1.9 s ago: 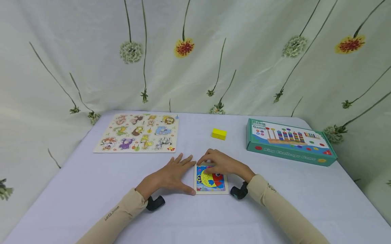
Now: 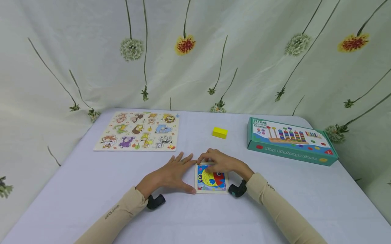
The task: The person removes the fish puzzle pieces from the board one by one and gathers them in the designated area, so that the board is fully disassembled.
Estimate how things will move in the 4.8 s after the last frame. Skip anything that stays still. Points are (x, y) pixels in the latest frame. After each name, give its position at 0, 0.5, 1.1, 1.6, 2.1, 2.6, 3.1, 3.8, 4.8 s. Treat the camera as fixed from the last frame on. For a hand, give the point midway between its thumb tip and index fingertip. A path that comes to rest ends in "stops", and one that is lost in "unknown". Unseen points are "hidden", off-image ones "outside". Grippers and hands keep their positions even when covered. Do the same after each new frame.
blue corner puzzle piece: (202, 168) (202, 168) (202, 168) (203, 169) (203, 168) (203, 167) (203, 167) (211, 164) (239, 168)
right hand: (194, 168) (194, 168) (194, 168) (196, 167) (197, 165) (196, 164) (194, 165) (205, 161) (233, 164)

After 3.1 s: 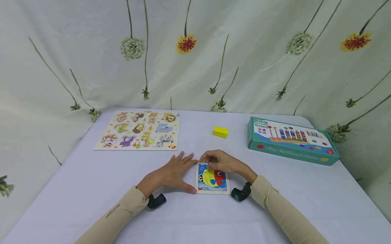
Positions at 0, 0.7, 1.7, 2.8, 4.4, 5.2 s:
blue corner puzzle piece: (204, 167) (212, 163) (240, 168) (239, 169) hidden hidden
right hand: (195, 164) (205, 160) (233, 164) (232, 165) (208, 164) (203, 168)

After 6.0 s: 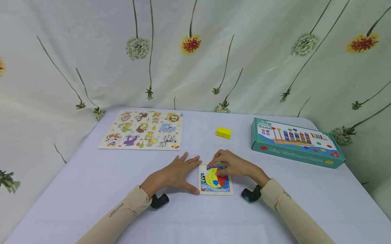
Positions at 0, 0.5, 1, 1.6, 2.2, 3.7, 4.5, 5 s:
right hand: (204, 170) (204, 171) (205, 171) (206, 170) (208, 169) (207, 167) (207, 166) (213, 162)

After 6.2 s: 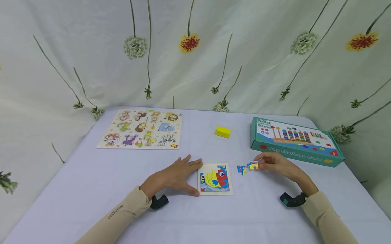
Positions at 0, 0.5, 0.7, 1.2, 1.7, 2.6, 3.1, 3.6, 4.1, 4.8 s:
right hand: (248, 163) (250, 165) (250, 166) (250, 166) (250, 166) (250, 164) (243, 160) (222, 161) (214, 167) (214, 172)

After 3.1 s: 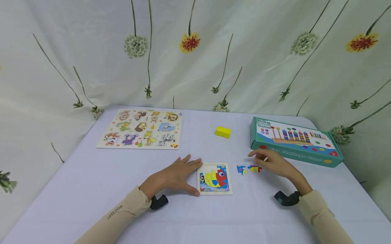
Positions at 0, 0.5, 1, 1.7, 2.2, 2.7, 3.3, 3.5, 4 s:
right hand: (243, 160) (222, 161) (214, 167) (214, 172) (214, 173) (214, 173) (212, 171) (212, 172) (212, 168)

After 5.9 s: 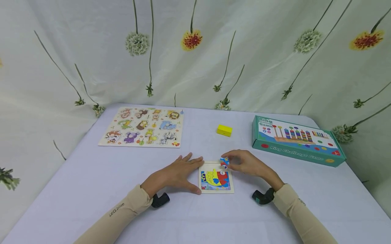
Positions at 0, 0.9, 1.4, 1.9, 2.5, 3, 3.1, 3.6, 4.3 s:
blue and red corner puzzle piece: (224, 162) (245, 156) (261, 159) (268, 165) stops
right hand: (216, 163) (237, 156) (254, 159) (262, 163) stops

